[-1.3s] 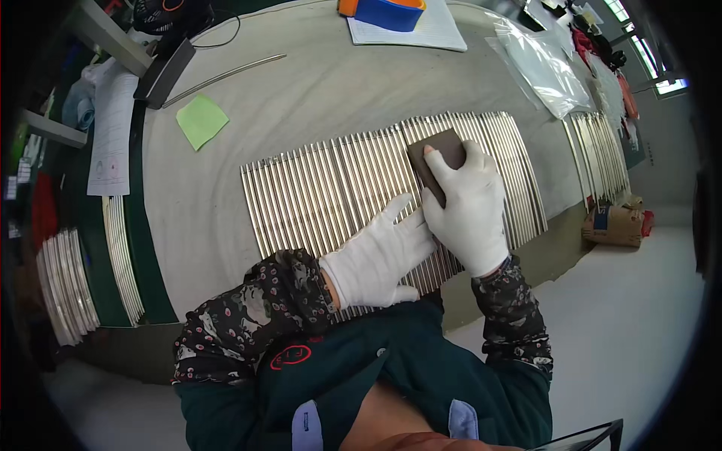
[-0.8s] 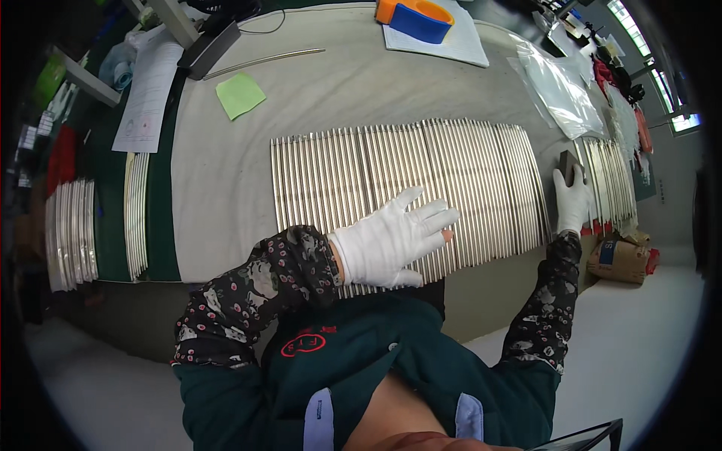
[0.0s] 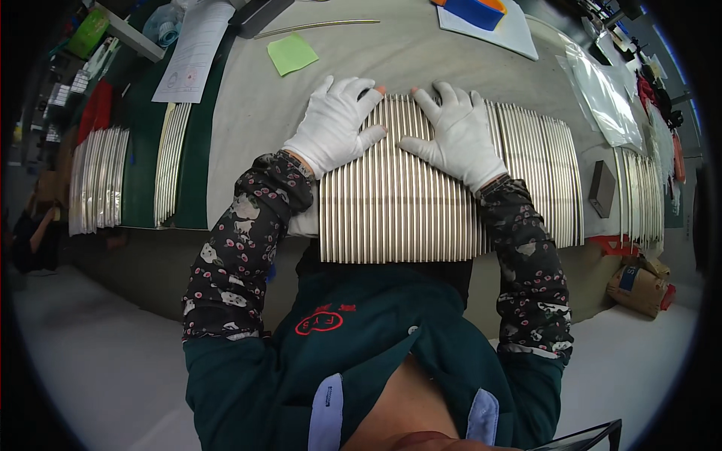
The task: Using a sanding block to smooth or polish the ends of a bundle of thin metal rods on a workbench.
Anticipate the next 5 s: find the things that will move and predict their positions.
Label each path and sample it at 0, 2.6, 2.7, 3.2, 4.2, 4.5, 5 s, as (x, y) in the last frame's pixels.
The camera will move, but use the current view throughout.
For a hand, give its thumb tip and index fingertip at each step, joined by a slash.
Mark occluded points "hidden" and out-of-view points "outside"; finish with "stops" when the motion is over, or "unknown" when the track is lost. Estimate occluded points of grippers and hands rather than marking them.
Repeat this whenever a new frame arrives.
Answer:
bundle of thin metal rods: (397, 186) (420, 179) (424, 177) (403, 76) (371, 168) (355, 171) (344, 164)
bundle of thin metal rods: (537, 175) (537, 175) (537, 175) (537, 175) (537, 175) (537, 175) (522, 173)
left hand: (379, 128)/(378, 87) (447, 239)/(492, 260) (453, 238)/(500, 260) (436, 93)/(431, 12) (396, 175)/(398, 139) (314, 194)/(337, 140) (434, 208)/(453, 173)
right hand: (399, 138)/(418, 85) (434, 273)/(415, 264) (446, 275)/(424, 268) (406, 150)/(419, 86) (415, 201)/(441, 193) (426, 216)/(451, 219) (557, 175)/(570, 171)

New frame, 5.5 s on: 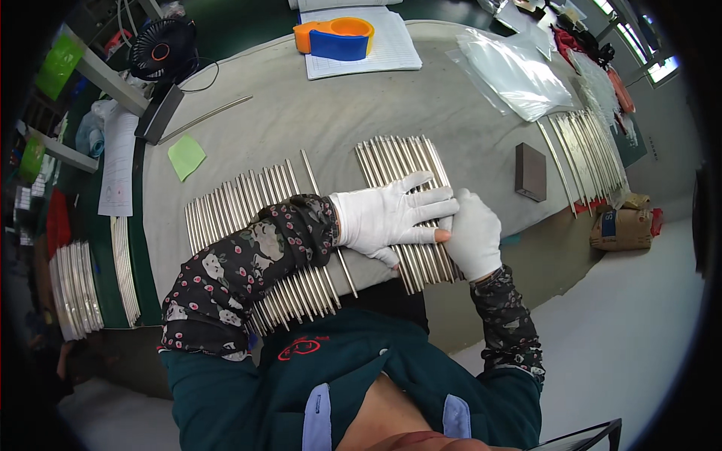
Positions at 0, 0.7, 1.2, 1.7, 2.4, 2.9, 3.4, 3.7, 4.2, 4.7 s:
bundle of thin metal rods: (412, 209) (411, 227) (475, 160) (387, 116) (372, 212) (409, 206) (426, 199) (424, 199) (439, 193) (430, 201)
left hand: (391, 273)/(452, 236) (419, 287)/(460, 266) (466, 199)/(475, 126) (416, 123)/(407, 101) (386, 204)/(372, 161) (408, 248)/(429, 186) (413, 265)/(441, 195) (415, 244)/(438, 190) (465, 202)/(479, 156) (412, 211)/(430, 162)
right hand: (443, 209)/(456, 207) (452, 291)/(415, 277) (548, 154)/(449, 196) (360, 197)/(372, 163) (409, 238)/(438, 235) (467, 182)/(471, 184) (482, 194)/(474, 184) (492, 226)/(491, 213) (474, 258)/(484, 228) (479, 259)/(491, 238)

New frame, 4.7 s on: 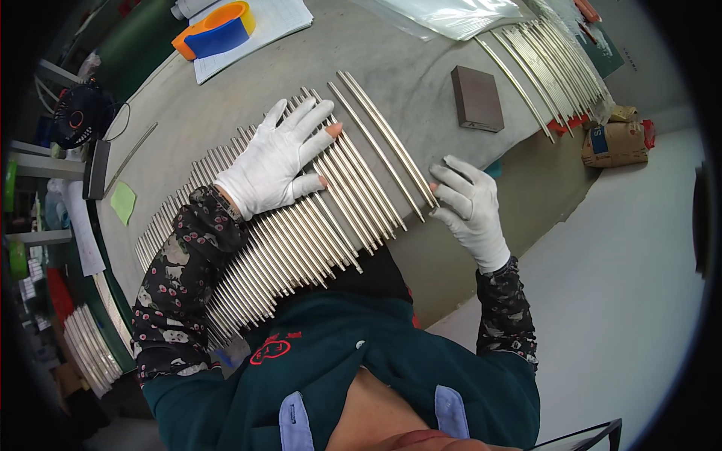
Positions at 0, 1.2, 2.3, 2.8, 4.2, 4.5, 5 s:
dark brown sanding block: (477, 99) (454, 175) (427, 158) (450, 195) (477, 219) (434, 181) (443, 191)
left hand: (330, 184)/(340, 123) (364, 166)/(368, 114) unknown
right hand: (432, 216)/(438, 189) (444, 202)/(459, 152) (424, 185)/(420, 143) (447, 223)/(444, 181) (463, 246)/(474, 203) (428, 210)/(430, 166) (441, 221)/(438, 178)

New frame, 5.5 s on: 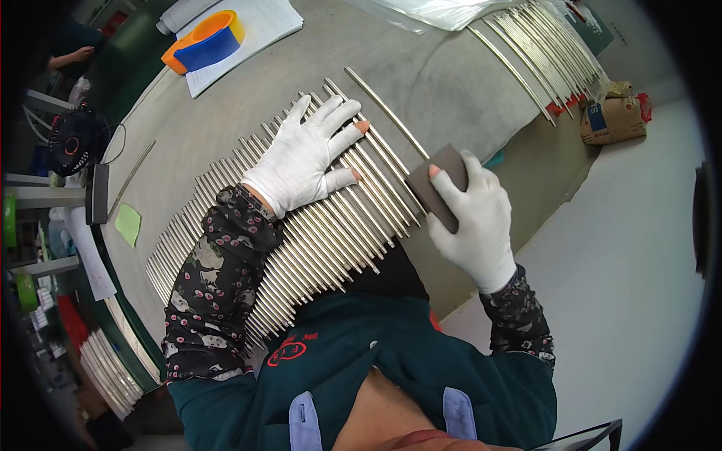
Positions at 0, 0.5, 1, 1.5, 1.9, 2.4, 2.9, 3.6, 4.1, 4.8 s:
dark brown sanding block: (439, 185) (451, 215) (413, 176) (442, 198) (473, 219) (447, 220) (432, 213) (429, 220) (467, 241) (463, 233)
right hand: (436, 215)/(435, 173) (447, 242)/(446, 197) (415, 207)/(407, 162) (443, 224)/(437, 183) (474, 246)/(470, 206) (444, 247)/(446, 205) (431, 241)/(426, 199) (427, 251)/(425, 209) (460, 267)/(461, 226) (456, 261)/(461, 220)

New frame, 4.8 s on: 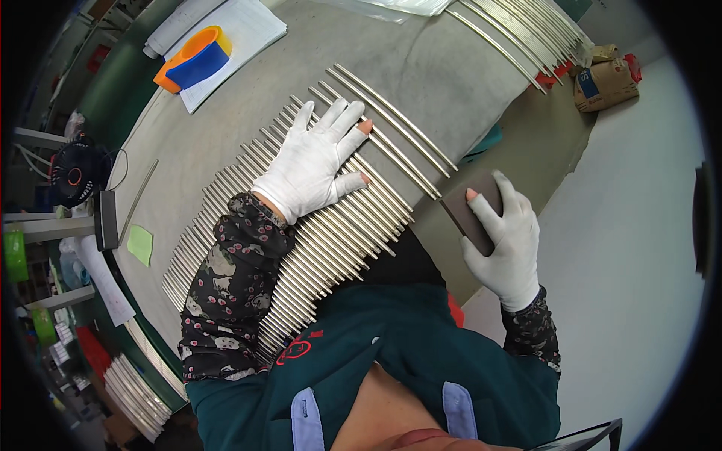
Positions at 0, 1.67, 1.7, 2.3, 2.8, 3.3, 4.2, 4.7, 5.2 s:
dark brown sanding block: (474, 210) (456, 239) (453, 241) (450, 229) (457, 209) (465, 182) (492, 207) (484, 208) (476, 196)
bundle of thin metal rods: (361, 161) (368, 147) (370, 147) (375, 140) stops
left hand: (370, 182)/(370, 122) (344, 118)/(333, 70) (327, 106)/(313, 63) (330, 123)/(326, 81) (341, 115)/(334, 76) (365, 146)/(362, 95) (365, 148)/(360, 95) unknown
right hand: (470, 239)/(470, 196) (461, 260)/(457, 219) (454, 268)/(448, 229) (450, 260)/(444, 219) (455, 239)/(453, 198) (460, 210)/(460, 165) (489, 233)/(488, 193) (481, 234)/(479, 193) (471, 221)/(470, 181)

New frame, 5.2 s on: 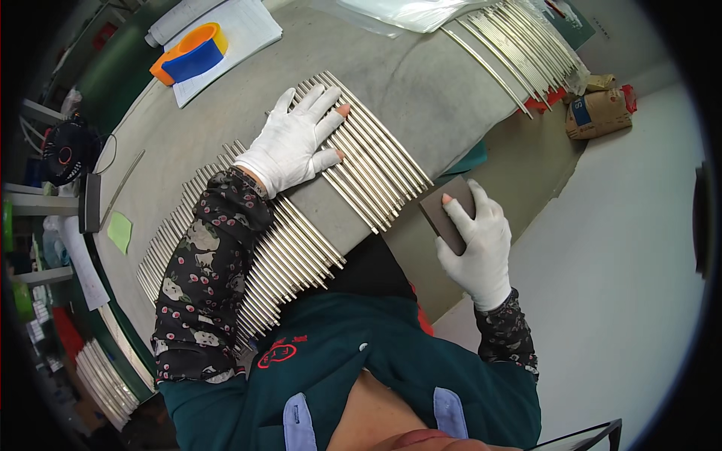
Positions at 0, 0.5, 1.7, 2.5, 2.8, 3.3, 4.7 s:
dark brown sanding block: (450, 213) (459, 190) (468, 198) (464, 207) (456, 212) (448, 197) (427, 216)
right hand: (444, 238)/(445, 199) (450, 218)/(457, 175) (467, 222)/(467, 183) (461, 232)/(460, 194) (454, 238)/(454, 198) (444, 223)/(444, 180) (421, 240)/(423, 199)

